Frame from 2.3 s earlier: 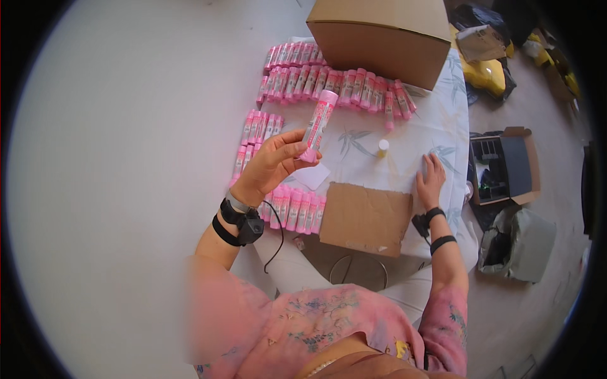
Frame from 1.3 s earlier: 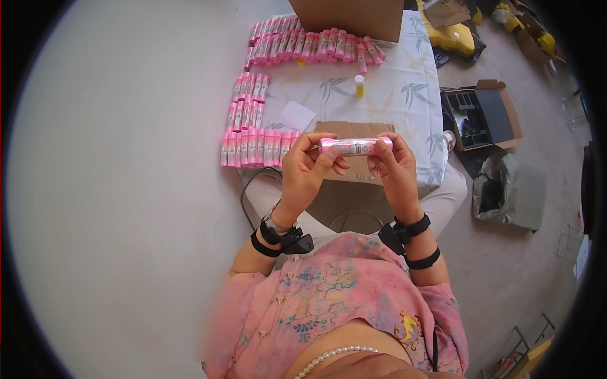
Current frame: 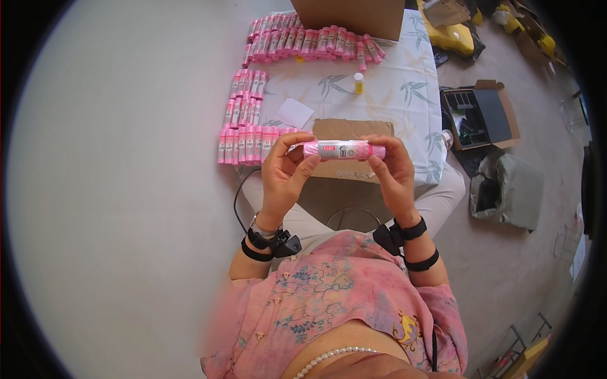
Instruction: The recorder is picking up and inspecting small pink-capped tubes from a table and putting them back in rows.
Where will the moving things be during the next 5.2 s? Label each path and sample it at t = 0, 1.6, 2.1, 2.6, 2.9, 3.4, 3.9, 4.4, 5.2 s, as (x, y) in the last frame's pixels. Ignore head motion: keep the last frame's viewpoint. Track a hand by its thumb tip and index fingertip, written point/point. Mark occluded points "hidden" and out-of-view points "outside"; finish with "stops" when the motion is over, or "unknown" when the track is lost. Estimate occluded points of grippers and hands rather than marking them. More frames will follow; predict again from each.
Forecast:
pink-capped tube: (343, 150) (339, 131) (289, 51) (273, 20) (278, 23) hidden hidden hidden hidden
pink-capped tube: hidden hidden hidden hidden hidden (299, 44) (299, 44) (298, 41) (325, 45)
left hand: (318, 158)/(311, 136) (316, 143)/(311, 127) (271, 63)/(273, 64) (270, 20)/(264, 26) (278, 23)/(267, 26) (269, 25)/(267, 25) (294, 54)/(287, 52) (290, 47)/(292, 50) (297, 51)/(311, 54)
right hand: (371, 158)/(370, 139) (364, 136)/(360, 121) (397, 101)/(401, 91) (397, 114)/(400, 98) (399, 115)/(402, 99) (398, 115)/(400, 99) (400, 113)/(401, 98) (399, 114)/(401, 98) (397, 106)/(402, 92)

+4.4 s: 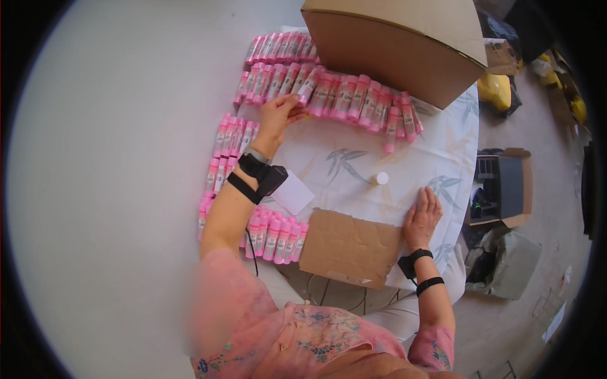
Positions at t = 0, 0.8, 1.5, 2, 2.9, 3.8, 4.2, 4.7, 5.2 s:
pink-capped tube: (308, 86) (346, 147) (368, 280) (356, 275) (354, 256) (347, 261) stops
left hand: (295, 97)/(298, 99) (299, 160)/(322, 157) (333, 293)/(346, 277) (322, 293)/(329, 272) (323, 274)/(321, 254) (313, 277)/(311, 269) (314, 275)/(309, 251) (311, 271)/(312, 253) (314, 271)/(314, 253)
right hand: (416, 208)/(424, 190) (417, 204)/(428, 188) (401, 284)/(388, 267) (386, 274)/(374, 271) (401, 252)/(377, 249) (384, 260)/(376, 237) (385, 261)/(378, 238) (386, 264)/(382, 245) (381, 261)/(379, 239)

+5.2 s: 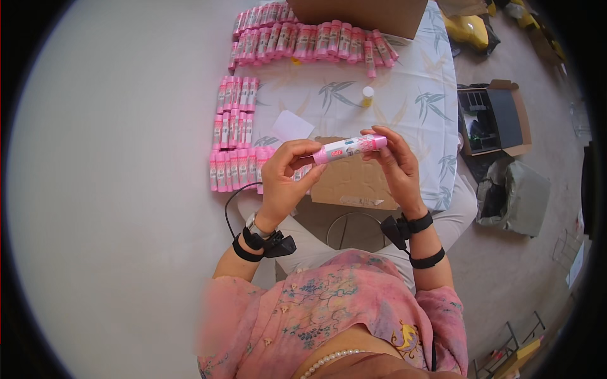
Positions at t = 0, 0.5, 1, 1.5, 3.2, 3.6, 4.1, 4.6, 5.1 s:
pink-capped tube: (349, 148) (350, 147) (351, 147) (350, 147) (252, 20) (274, 13) hidden hidden hidden
left hand: (322, 168)/(318, 145) (321, 167)/(317, 146) (322, 163)/(317, 145) (321, 163)/(316, 146) (254, 26)/(250, 30) (280, 11)/(268, 15) (287, 17)/(273, 18) (284, 47)/(276, 44) (282, 42)/(277, 45)
right hand: (382, 148)/(374, 127) (379, 149)/(374, 124) (380, 143)/(373, 139) (380, 143)/(371, 138) (408, 125)/(416, 109) (406, 130)/(414, 111) (407, 130)/(414, 111) unknown

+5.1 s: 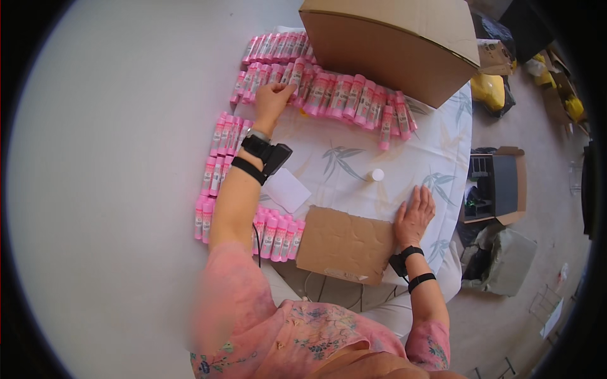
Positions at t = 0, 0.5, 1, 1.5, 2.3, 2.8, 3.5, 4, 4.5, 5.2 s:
pink-capped tube: (295, 80) (300, 121) (354, 280) (345, 323) (336, 297) (340, 264) (306, 107) (342, 144) (371, 209) (287, 43)
left hand: (295, 87)/(290, 88) (275, 147)/(286, 139) (326, 300)/(328, 286) (316, 333)/(324, 316) (305, 313)/(312, 291) (310, 274)/(319, 261) (291, 126)/(297, 126) (316, 159)/(324, 154) (341, 221)/(348, 210) (287, 52)/(281, 53)

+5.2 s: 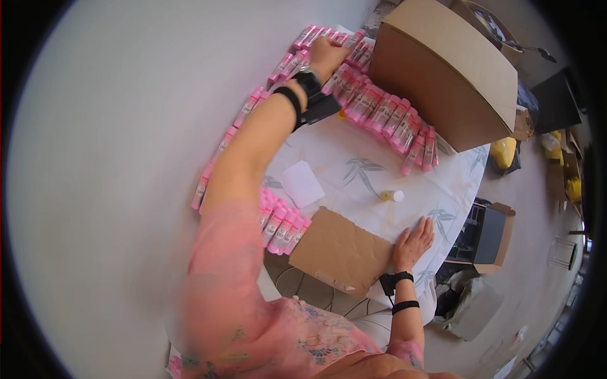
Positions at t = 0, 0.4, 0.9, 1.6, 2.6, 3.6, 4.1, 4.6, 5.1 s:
pink-capped tube: hidden hidden hidden (350, 87) (381, 281) (359, 330) (364, 325) (364, 320) (364, 304)
left hand: (347, 52)/(340, 51) (365, 56)/(359, 49) (350, 45)/(348, 41) (356, 110)/(347, 95) (345, 287)/(370, 286) (333, 337)/(348, 319) (329, 323)/(348, 335) (339, 332)/(350, 318) (332, 315)/(346, 299)
right hand: (407, 230)/(424, 217) (410, 235)/(426, 221) (408, 234)/(425, 220) (407, 229)/(423, 216) (399, 280)/(405, 256) (384, 340)/(393, 334) (382, 325)/(389, 306) (415, 310)/(390, 306) (413, 293)/(385, 294)

